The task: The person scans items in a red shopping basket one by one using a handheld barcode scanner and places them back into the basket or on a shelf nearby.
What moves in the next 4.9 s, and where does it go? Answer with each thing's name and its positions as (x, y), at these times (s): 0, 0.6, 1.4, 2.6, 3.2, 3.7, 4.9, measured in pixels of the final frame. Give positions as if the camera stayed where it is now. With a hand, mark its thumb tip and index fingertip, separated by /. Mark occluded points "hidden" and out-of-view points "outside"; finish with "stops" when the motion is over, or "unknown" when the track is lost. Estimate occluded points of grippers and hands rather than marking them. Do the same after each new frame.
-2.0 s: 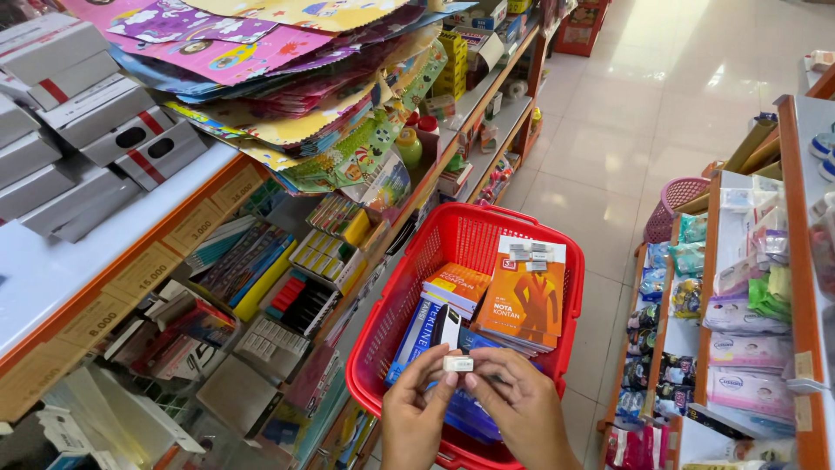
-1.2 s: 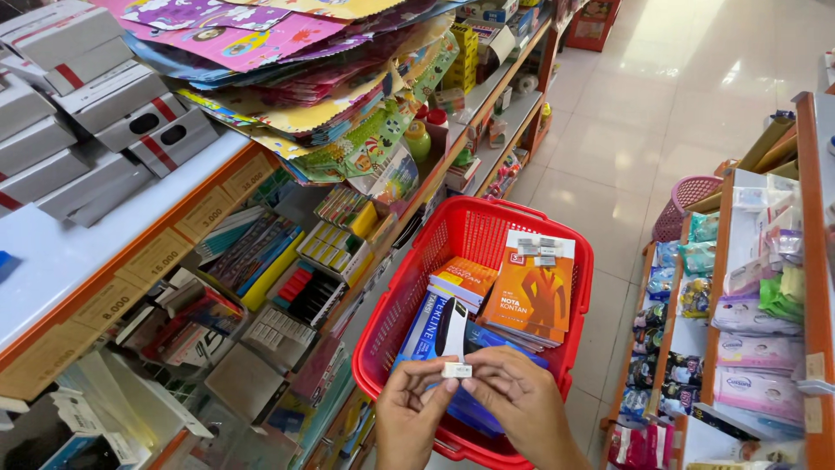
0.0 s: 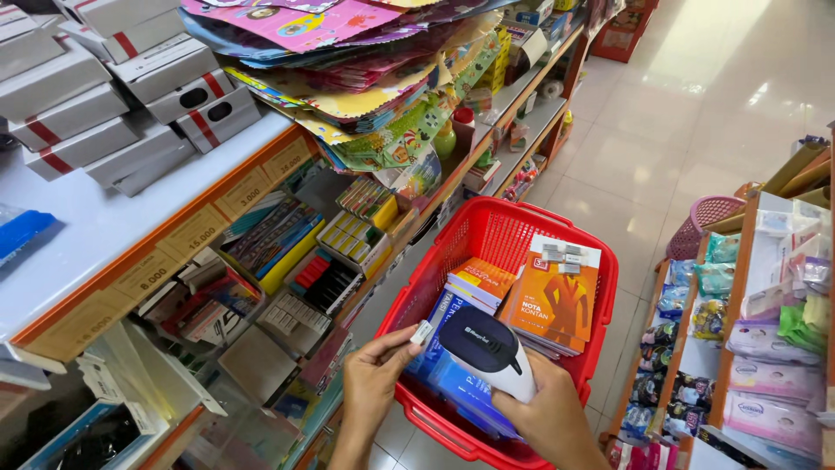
black and white barcode scanner: (493, 355) (482, 355) (485, 355) (486, 346) (480, 353) (476, 360) (500, 362)
small white eraser: (421, 333) (417, 323) (415, 319) (410, 316) (408, 323) (414, 336) (320, 374)
left hand: (420, 349)/(414, 327) (412, 337)/(409, 318) (414, 336)/(409, 316) (407, 333)/(403, 313) (406, 337)/(402, 318) (412, 349)/(407, 330) (313, 387)/(311, 367)
right hand: (483, 388)/(496, 350) (471, 391)/(486, 347) (477, 390)/(490, 347) (480, 380)/(496, 333) (478, 387)/(489, 343) (476, 392)/(486, 337) (321, 414)/(328, 365)

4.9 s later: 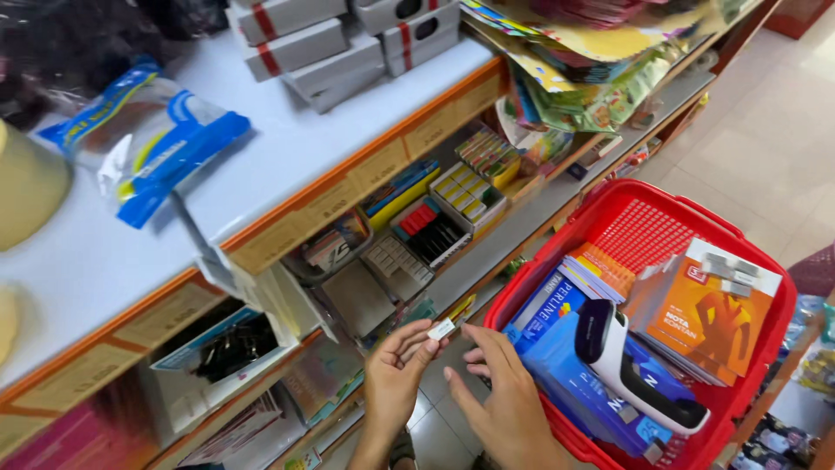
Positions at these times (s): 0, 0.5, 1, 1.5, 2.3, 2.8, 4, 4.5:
small white eraser: (441, 330) (393, 327) (408, 276) hidden hidden hidden hidden hidden
left hand: (435, 342)/(430, 320) (388, 338)/(391, 323) (384, 341)/(385, 311) (390, 314)/(386, 304) (390, 309)/(382, 292) (390, 314)/(383, 286) (615, 391)/(631, 381) (639, 400)/(653, 389)
right hand: (449, 373)/(460, 327) (385, 347)/(394, 317) (403, 290)/(407, 263) (397, 279)/(406, 275) (390, 279)/(392, 278) (388, 285)/(388, 289) (729, 324)/(754, 337) (721, 293)/(765, 298)

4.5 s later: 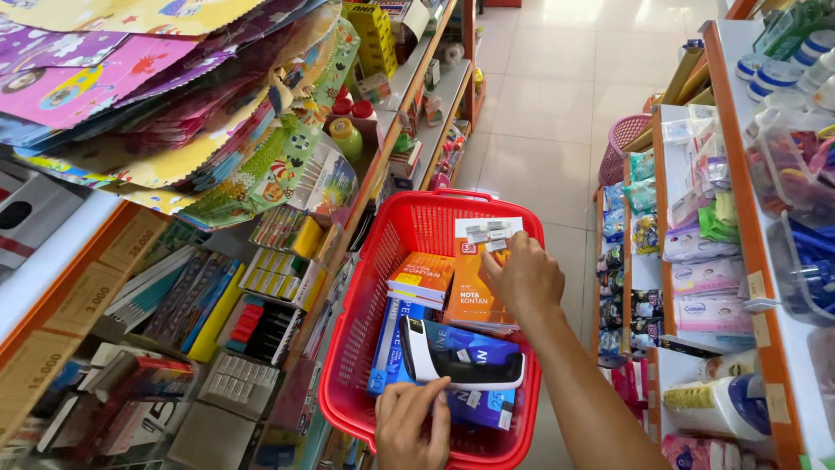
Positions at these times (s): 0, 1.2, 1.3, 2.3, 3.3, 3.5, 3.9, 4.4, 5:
black and white barcode scanner: (451, 366) (451, 366) (451, 366) (451, 366) (445, 340) (432, 350) (427, 355) (425, 352) (461, 313)
small white eraser: (497, 245) (414, 345) (403, 352) (392, 361) (361, 348) (359, 330) (355, 323) (357, 325) (358, 331)
left hand: (442, 395)/(448, 378) (418, 366)/(411, 344) (406, 368)/(404, 348) (376, 373)/(387, 354) (341, 362)/(342, 361) (343, 347)/(349, 323) (339, 342)/(344, 315) (340, 343)/(346, 318) (342, 350)/(348, 325)
right hand: (482, 256)/(513, 242) (421, 370)/(419, 351) (411, 378)/(409, 360) (383, 397)/(388, 348) (431, 385)/(447, 332) (419, 393)/(436, 333) (413, 401)/(429, 336) (412, 396)/(423, 334) (439, 361)/(468, 292)

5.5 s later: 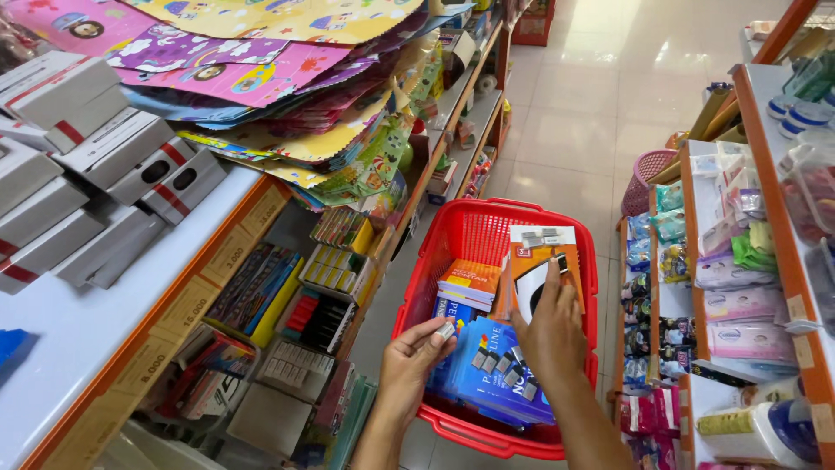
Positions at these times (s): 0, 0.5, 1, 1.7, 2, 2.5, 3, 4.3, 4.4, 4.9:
black and white barcode scanner: (532, 287) (533, 291) (534, 306) stops
small white eraser: (445, 332) (458, 337) (407, 376) (303, 398) hidden hidden hidden hidden hidden hidden
left hand: (442, 336)/(445, 318) (451, 338)/(448, 315) (400, 373)/(404, 347) (288, 413)/(289, 401) (303, 404)/(302, 396) (309, 429)/(311, 400) (306, 404)/(299, 389) (424, 368)/(427, 356) (459, 364)/(460, 349) (577, 377)/(576, 354)
right hand: (511, 311)/(554, 261) (501, 319)/(548, 265) (405, 390)/(399, 370) (300, 404)/(300, 396) (299, 388)/(297, 382) (310, 381)/(303, 382) (303, 383)/(295, 381) (556, 312)/(560, 298) (577, 295)/(581, 284) (572, 260)/(565, 235)

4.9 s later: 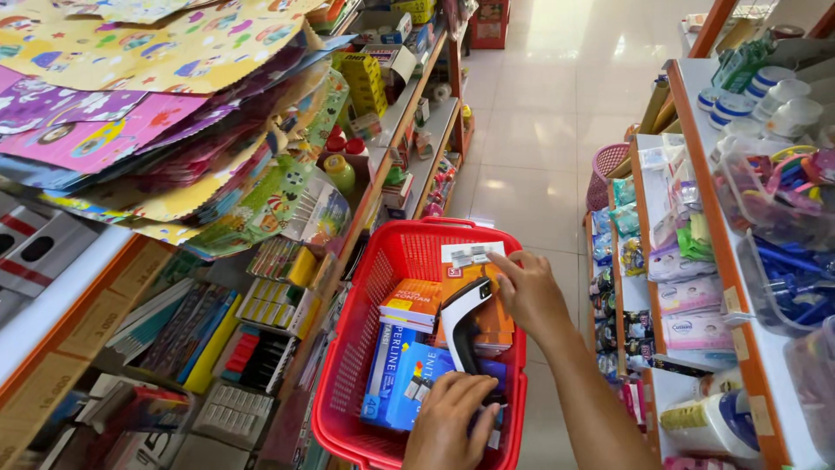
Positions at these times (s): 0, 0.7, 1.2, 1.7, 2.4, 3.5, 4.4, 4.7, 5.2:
black and white barcode scanner: (461, 320) (461, 320) (461, 320) (461, 320) (461, 320) (440, 333) (414, 393) stops
small white eraser: (494, 257) (512, 267) (452, 356) (409, 395) (386, 386) (352, 366) (347, 377) (353, 382) (353, 384)
left hand: (495, 405)/(496, 380) (487, 379)/(488, 362) (450, 374)/(442, 340) (387, 403)/(390, 363) (365, 411)/(372, 375) (335, 395)/(331, 353) (328, 405)/(331, 370) (335, 410)/(338, 373) (335, 413)/(338, 376)
right hand: (500, 277)/(492, 252) (513, 279)/(521, 257) (455, 372)/(462, 351) (402, 422)/(400, 381) (449, 361)/(492, 329) (422, 386)/(434, 360) (423, 439)/(419, 405) (419, 443)/(411, 409) (416, 443)/(409, 412)

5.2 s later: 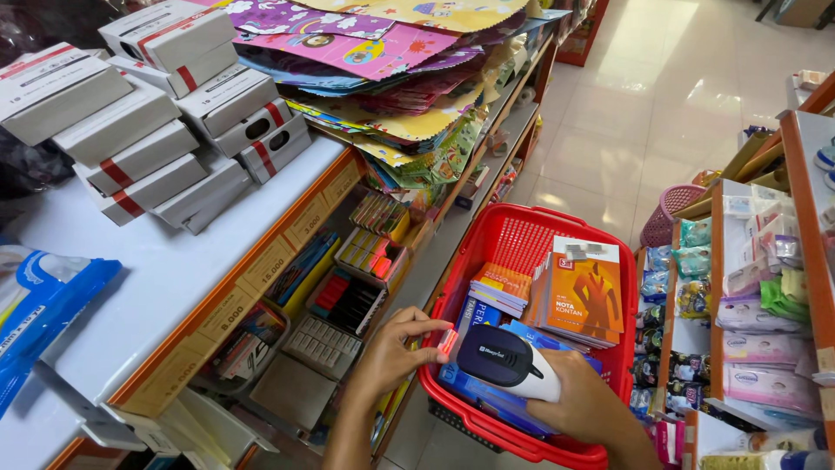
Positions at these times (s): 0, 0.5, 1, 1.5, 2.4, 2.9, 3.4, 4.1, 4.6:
black and white barcode scanner: (510, 364) (515, 364) (531, 339) (584, 302) (583, 308) (576, 326) stops
small white eraser: (447, 342) (442, 339) (444, 338) (470, 355) (457, 355) (329, 350) (327, 355) (327, 366) hidden
left hand: (450, 361)/(453, 328) (443, 354)/(447, 322) (446, 354)/(448, 323) (469, 376)/(475, 341) (457, 369)/(466, 335) (331, 358)/(323, 331) (325, 365)/(321, 350) (306, 368)/(312, 361) (314, 372)/(319, 371)
right hand: (522, 407)/(512, 379) (525, 409)/(512, 378) (528, 375)/(534, 362) (554, 324)/(597, 314) (559, 321)/(607, 292) (352, 461)/(352, 435) (337, 371)/(335, 349) (320, 373)/(322, 360) (323, 374)/(328, 364)

